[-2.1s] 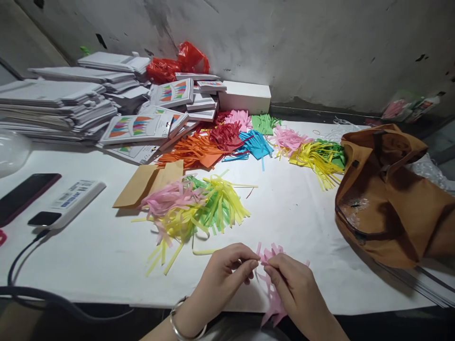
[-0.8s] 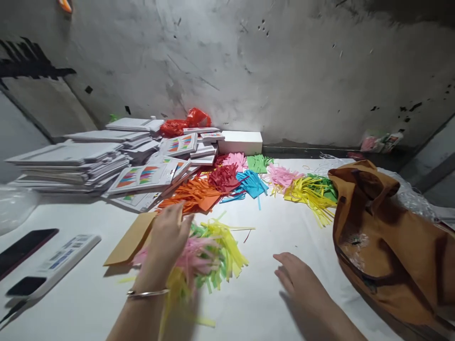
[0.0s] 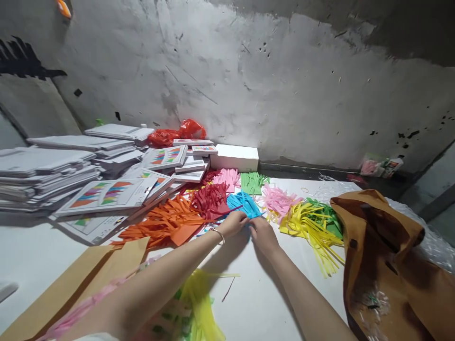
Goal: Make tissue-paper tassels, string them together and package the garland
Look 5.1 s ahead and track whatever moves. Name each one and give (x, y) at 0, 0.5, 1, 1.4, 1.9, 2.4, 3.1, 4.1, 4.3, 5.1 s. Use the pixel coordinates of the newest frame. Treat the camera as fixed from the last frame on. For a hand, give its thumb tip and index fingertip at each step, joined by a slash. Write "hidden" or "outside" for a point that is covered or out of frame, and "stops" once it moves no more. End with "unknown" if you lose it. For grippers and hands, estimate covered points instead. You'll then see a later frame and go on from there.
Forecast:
left hand: (250, 222)/(249, 219) (245, 230)/(243, 229) (250, 231)/(248, 227) (250, 230)/(249, 227) (249, 227)/(248, 225) (251, 227)/(249, 225) (244, 221)/(243, 219) (245, 223)/(244, 220) (246, 225)/(244, 223) (253, 225)/(252, 220)
right hand: (248, 228)/(249, 223) (249, 226)/(251, 224) (247, 231)/(249, 226) (247, 234)/(250, 229) (249, 227)/(252, 226) (250, 228)/(254, 226) (244, 225)/(248, 224) (247, 220)/(249, 217) (247, 219)/(250, 216) (253, 229)/(241, 215)

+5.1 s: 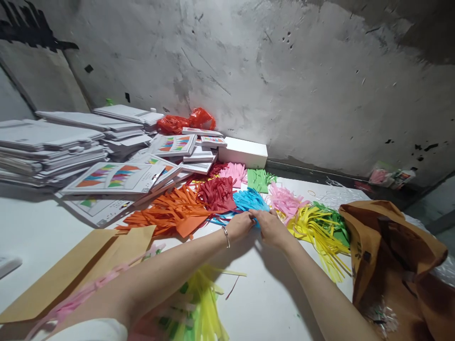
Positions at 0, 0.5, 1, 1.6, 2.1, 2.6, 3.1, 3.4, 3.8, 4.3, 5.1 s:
blue fringed tissue paper: (252, 206) (254, 207) (272, 228) (286, 275) outside outside outside outside outside outside outside
left hand: (258, 223)/(258, 218) (258, 226)/(256, 224) (242, 179)/(239, 179) (269, 292)/(277, 264) outside outside outside outside outside outside outside
right hand: (259, 228)/(249, 212) (257, 227)/(260, 226) (289, 243)/(282, 249) (296, 311)/(278, 297) outside outside outside outside outside outside outside

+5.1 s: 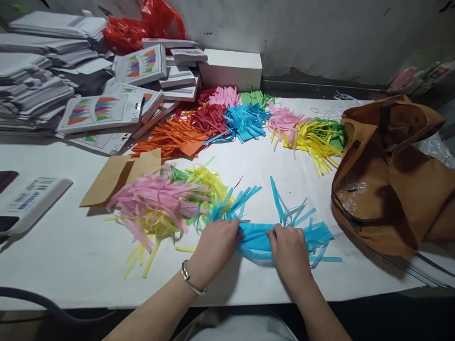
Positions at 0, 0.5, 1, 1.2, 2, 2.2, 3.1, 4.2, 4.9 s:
blue fringed tissue paper: (256, 238) (249, 237) (259, 239) (258, 239) (256, 244) (253, 244) (241, 242) (255, 239) (258, 239)
left hand: (237, 233)/(235, 233) (223, 250)/(216, 240) (243, 242)/(257, 220) (241, 231)/(247, 222) (226, 247)/(241, 239) (223, 250)/(236, 248) (185, 235)/(195, 223) (238, 242)/(235, 249) (239, 238)/(234, 248)
right hand: (269, 229)/(273, 239) (269, 230)/(273, 236) (271, 231)/(274, 237) (271, 233)/(275, 242) (277, 250)/(276, 253) (270, 259)/(267, 251) (274, 261)/(263, 258) (271, 234)/(270, 237) (280, 227)/(279, 225)

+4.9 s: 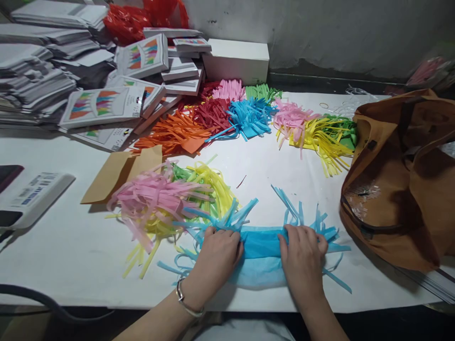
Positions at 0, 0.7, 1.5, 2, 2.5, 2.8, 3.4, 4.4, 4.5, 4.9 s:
blue fringed tissue paper: (261, 243) (257, 246) (255, 243) (251, 249) (257, 249) (252, 250) (252, 251) (255, 248) (257, 244) (317, 241)
left hand: (240, 241)/(236, 251) (247, 251)/(252, 257) (241, 238)/(238, 244) (242, 249)/(244, 257) (239, 246)/(239, 250) (242, 251)/(248, 255) (245, 251)/(245, 256) (248, 245)/(250, 250) (250, 249)/(256, 252) (257, 263)/(267, 240)
right hand: (284, 232)/(283, 230) (265, 261)/(259, 255) (269, 246)/(263, 245) (264, 254)/(257, 257) (276, 240)/(276, 248) (260, 254)/(254, 256) (262, 253)/(258, 255) (265, 251)/(258, 250) (266, 249)/(260, 252) (370, 245)/(359, 240)

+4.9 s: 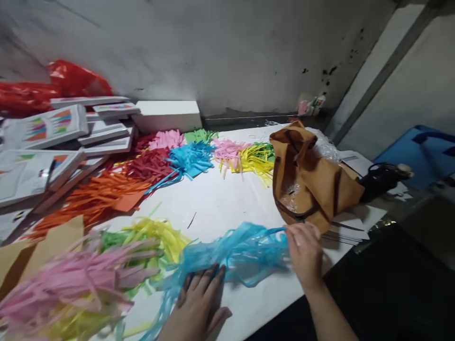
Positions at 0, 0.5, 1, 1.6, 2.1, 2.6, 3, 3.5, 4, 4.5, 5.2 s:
blue fringed tissue paper: (259, 246) (304, 290) (301, 272) (300, 254) (309, 255) (298, 257) (294, 261) (293, 293) outside outside outside
right hand: (290, 231)/(285, 230) (335, 286)/(311, 276) (310, 274)/(295, 262) (297, 247)/(296, 235) (307, 238)/(297, 248) (304, 247)/(294, 256) (303, 251)/(293, 260) (299, 256)/(293, 267) (226, 308)/(222, 329) (200, 329)/outside (208, 322)/outside

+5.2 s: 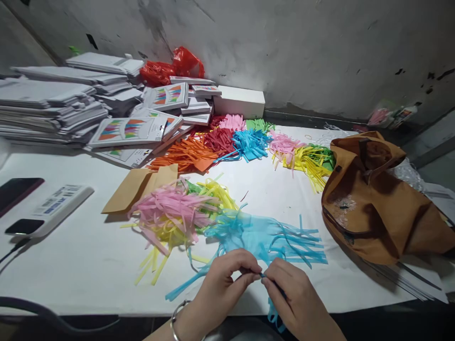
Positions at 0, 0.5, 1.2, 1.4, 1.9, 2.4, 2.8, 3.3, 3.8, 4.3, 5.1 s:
blue fringed tissue paper: (273, 298) (269, 301) (200, 245) (187, 241) (168, 245) stops
blue fringed tissue paper: (257, 234) (257, 234) (257, 234) (247, 237) (250, 243) (259, 247) (260, 242) (257, 242) (256, 238) (256, 240) (259, 251)
left hand: (259, 273)/(261, 280) (249, 271)/(255, 270) (147, 209)/(154, 201) (185, 208)/(183, 193) (221, 228)/(221, 215) (247, 264)/(255, 264) (243, 243)/(242, 250) (243, 233)/(237, 243) (243, 231)/(236, 242) (245, 245)/(251, 247) (243, 254)/(252, 247)
right hand: (268, 277)/(264, 292) (256, 280)/(253, 277) (269, 258)/(264, 246) (259, 267)/(249, 251) (265, 267)/(256, 256) (272, 268)/(262, 260) (274, 248)/(271, 257) (271, 236)/(272, 245) (263, 249)/(256, 243) (262, 250)/(259, 248) (269, 260)/(262, 258)

